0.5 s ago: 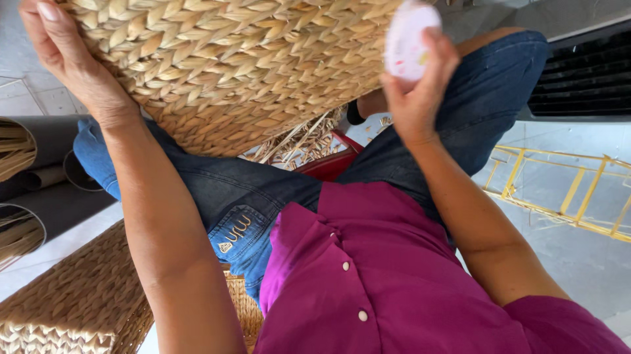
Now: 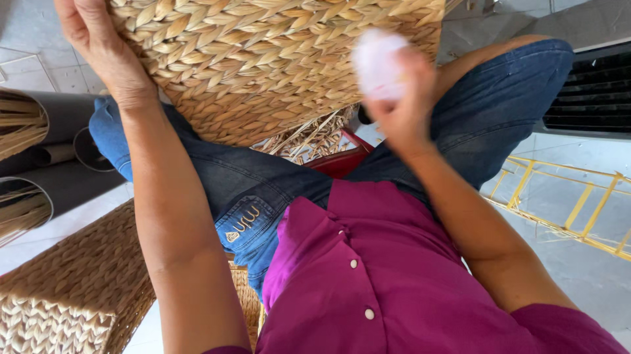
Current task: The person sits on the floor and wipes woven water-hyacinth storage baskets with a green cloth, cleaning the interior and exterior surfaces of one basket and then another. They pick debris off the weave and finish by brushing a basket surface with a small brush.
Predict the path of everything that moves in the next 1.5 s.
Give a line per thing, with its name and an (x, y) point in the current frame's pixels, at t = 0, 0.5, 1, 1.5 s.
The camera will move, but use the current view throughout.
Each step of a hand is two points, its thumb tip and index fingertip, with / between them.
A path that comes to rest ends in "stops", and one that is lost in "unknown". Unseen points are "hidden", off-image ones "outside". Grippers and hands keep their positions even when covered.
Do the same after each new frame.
small pale pink oval brush: (380, 65) (265, 97) (364, 43) (360, 13)
woven water-hyacinth basket: (276, 59) (290, 44) (293, 37) (293, 31)
right hand: (370, 96)/(396, 58) (280, 125)/(272, 84) (347, 74)/(379, 24) (351, 51)/outside

